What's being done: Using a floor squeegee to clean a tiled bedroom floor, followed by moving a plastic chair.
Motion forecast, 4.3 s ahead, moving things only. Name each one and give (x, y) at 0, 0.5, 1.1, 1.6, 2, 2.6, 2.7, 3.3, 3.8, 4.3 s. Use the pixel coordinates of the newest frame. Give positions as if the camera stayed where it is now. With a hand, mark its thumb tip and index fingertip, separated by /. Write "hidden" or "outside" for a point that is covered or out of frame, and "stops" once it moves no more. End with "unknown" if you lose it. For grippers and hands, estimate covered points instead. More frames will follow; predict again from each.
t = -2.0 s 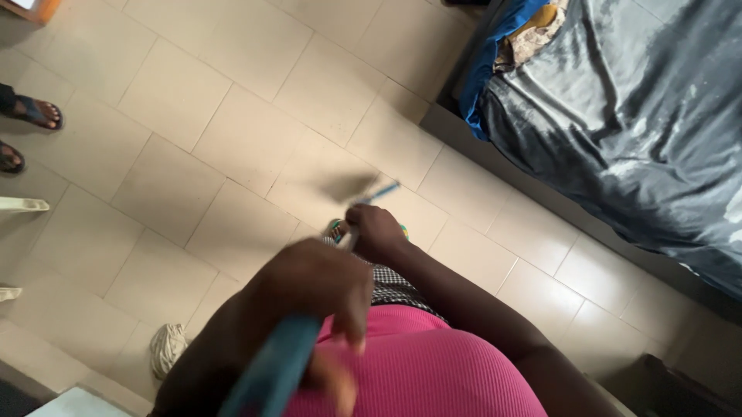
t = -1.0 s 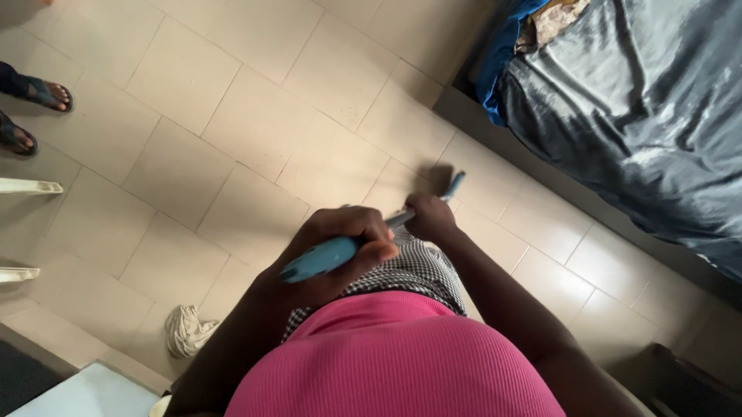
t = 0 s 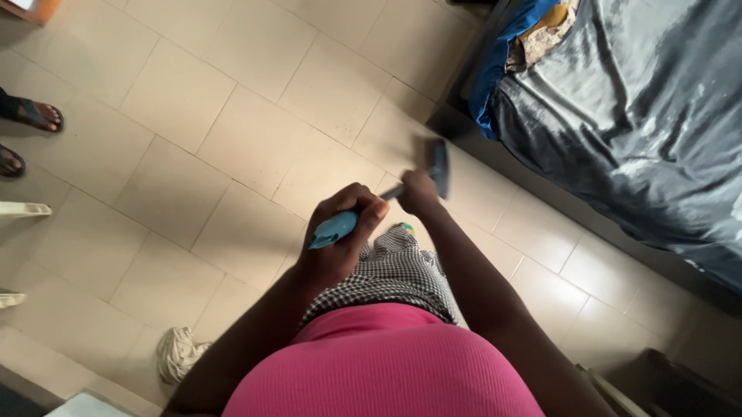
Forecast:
blue long-handled floor squeegee: (392, 193) (344, 188) (378, 176) (416, 181) (420, 194) (379, 351) (372, 328) (356, 386) (366, 322) outside
left hand: (384, 206)/(378, 216) (362, 276)/(325, 252) (470, 238)/(419, 239) (592, 253)/(519, 242) (587, 269)/(519, 274) outside (439, 393)/outside outside outside outside
right hand: (401, 191)/(405, 188) (345, 179)/(357, 176) (362, 161)/(366, 161) (394, 188)/(392, 180) (385, 184)/(384, 175) (357, 293)/(352, 287) (359, 281)/(352, 274) (334, 310)/(340, 315) (345, 259)/(348, 270) (340, 364)/(334, 360)

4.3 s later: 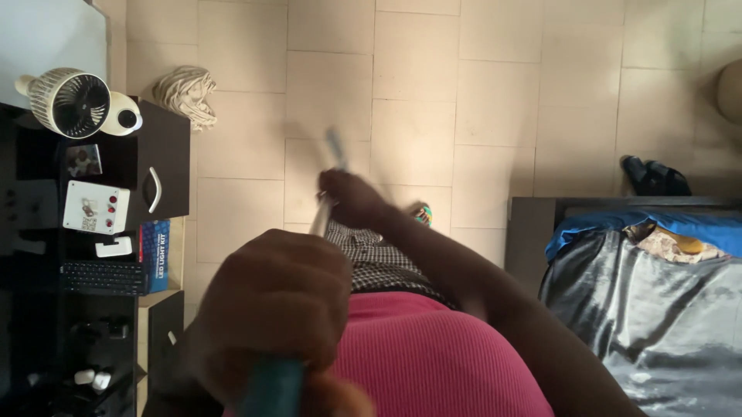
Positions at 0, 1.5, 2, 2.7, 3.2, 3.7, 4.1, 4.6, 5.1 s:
blue long-handled floor squeegee: (323, 215) (360, 197) (287, 231) (353, 188) (315, 182) (366, 129) (361, 118) (356, 90) (331, 102)
left hand: (346, 406)/(302, 364) (371, 258)/(326, 254) (294, 405)/(264, 372) (347, 289)/(302, 281) (371, 245)/(320, 232) (432, 88)/(378, 99) (468, 113)/(415, 114) (456, 103)/(395, 81) (377, 60)/(333, 79)
right hand: (322, 202)/(324, 195) (373, 189)/(365, 183) (288, 210)/(299, 213) (366, 171)/(365, 177) (310, 179)/(317, 183) (351, 136)/(360, 145) (339, 139)/(343, 146) (339, 121)/(349, 121) (335, 126)/(340, 131)

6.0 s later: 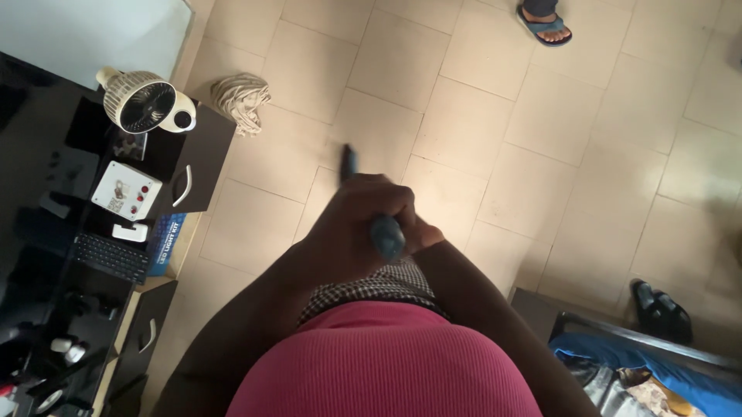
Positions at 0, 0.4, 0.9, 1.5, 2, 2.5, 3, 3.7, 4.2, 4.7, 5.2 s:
blue long-handled floor squeegee: (371, 206) (389, 200) (338, 198) (345, 189) (306, 173) (335, 168) (339, 141) (369, 103) (409, 109) (312, 41) (333, 63)
left hand: (439, 248)/(398, 243) (418, 273)/(375, 258) (390, 226)/(352, 223) (334, 259)/(291, 256) (321, 212)/(286, 211) (305, 244)/(282, 229) (370, 174)/(324, 161) (461, 156)/(394, 130) (463, 89)/(421, 94) (346, 35)/(300, 6) (299, 22)/(279, 19)
right hand: (347, 199)/(351, 205) (393, 186)/(388, 192) (331, 188)/(332, 190) (361, 183)/(361, 180) (326, 177)/(321, 174) (360, 157)/(352, 163) (339, 145)/(337, 147) (350, 111)/(349, 116) (399, 128)/(397, 126) (311, 76)/(313, 83) (353, 92)/(350, 101)

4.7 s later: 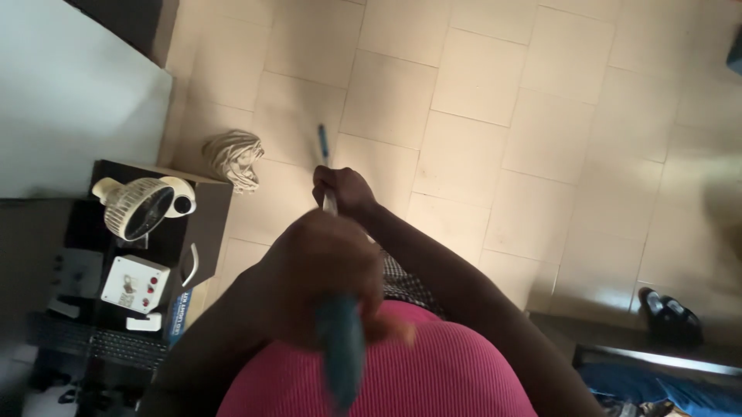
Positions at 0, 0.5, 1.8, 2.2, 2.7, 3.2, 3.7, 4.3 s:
blue long-handled floor squeegee: (329, 205) (346, 198) (333, 175) (327, 145) (306, 111) (293, 92) (340, 125) (308, 122)
left hand: (405, 360)/(352, 325) (333, 264)/(309, 250) (313, 275)/(277, 240) (346, 184)/(312, 160) (207, 148)/(208, 117) (297, 122)/(261, 84) (288, 151)/(253, 120) (313, 156)/(272, 123)
right hand: (319, 186)/(322, 191) (361, 186)/(358, 193) (346, 172)/(350, 165) (325, 136)/(327, 139) (339, 123)/(340, 121) (298, 89)/(300, 94) (357, 136)/(361, 133) (336, 121)/(320, 123)

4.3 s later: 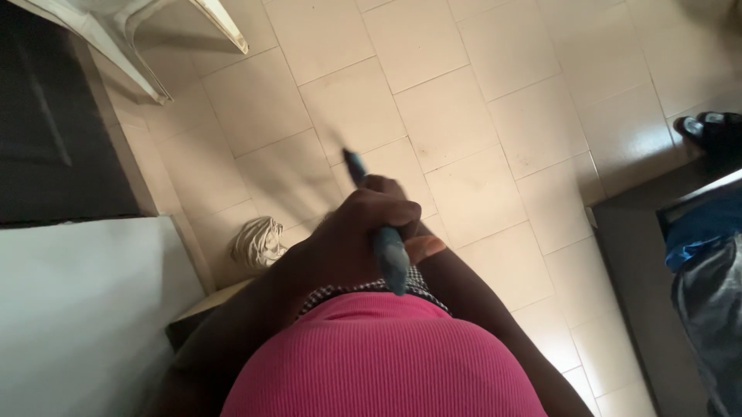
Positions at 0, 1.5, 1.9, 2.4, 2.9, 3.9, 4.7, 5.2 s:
blue long-handled floor squeegee: (373, 208) (354, 211) (385, 199) (366, 219) (391, 209) (334, 198) (297, 206) (302, 183)
left hand: (439, 253)/(384, 247) (451, 306)/(385, 290) (456, 235)/(409, 240) (492, 325)/(416, 320) (469, 273)/(443, 255) (376, 235)/(345, 241) (344, 232)/(305, 238) (289, 239)/(250, 248)
right hand: (374, 181)/(359, 191) (347, 192)/(351, 189) (369, 179)/(371, 183) (344, 199)/(347, 199) (379, 185)/(376, 187) (338, 189)/(339, 190) (275, 213)/(275, 210) (323, 169)/(323, 171)

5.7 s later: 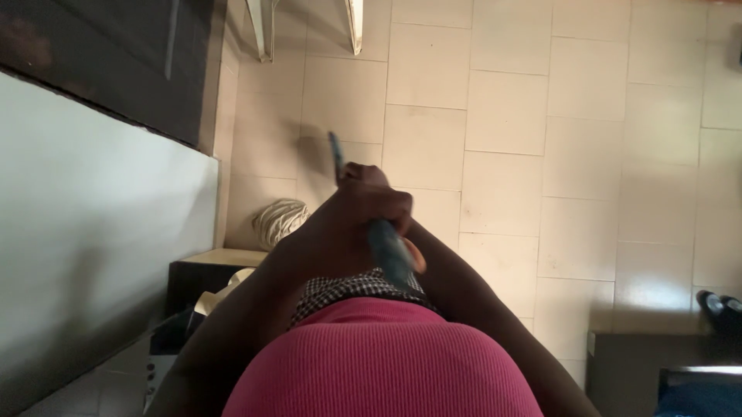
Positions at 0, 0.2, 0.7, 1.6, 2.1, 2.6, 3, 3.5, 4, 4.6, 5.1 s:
blue long-handled floor squeegee: (363, 203) (380, 192) (374, 207) (429, 209) (429, 218) (428, 232) (427, 241) (420, 230) (395, 225) (330, 210) (315, 191)
left hand: (422, 259)/(387, 239) (411, 252)/(384, 227) (423, 337)/(364, 300) (479, 294)/(430, 277) (506, 267)/(466, 272) (520, 365)/(463, 333) (520, 309)/(478, 301) (505, 343)/(442, 327) (466, 271)/(423, 264) (369, 325)/(319, 306) (334, 221)/(301, 227)
right hand: (343, 183)/(348, 187) (383, 187)/(383, 186) (374, 176)/(367, 189) (425, 191)/(416, 196) (413, 205)/(412, 205) (406, 213)/(402, 215) (405, 223)/(404, 222) (405, 212)/(401, 214) (433, 238)/(412, 249) (333, 197)/(337, 202) (327, 180)/(325, 183)

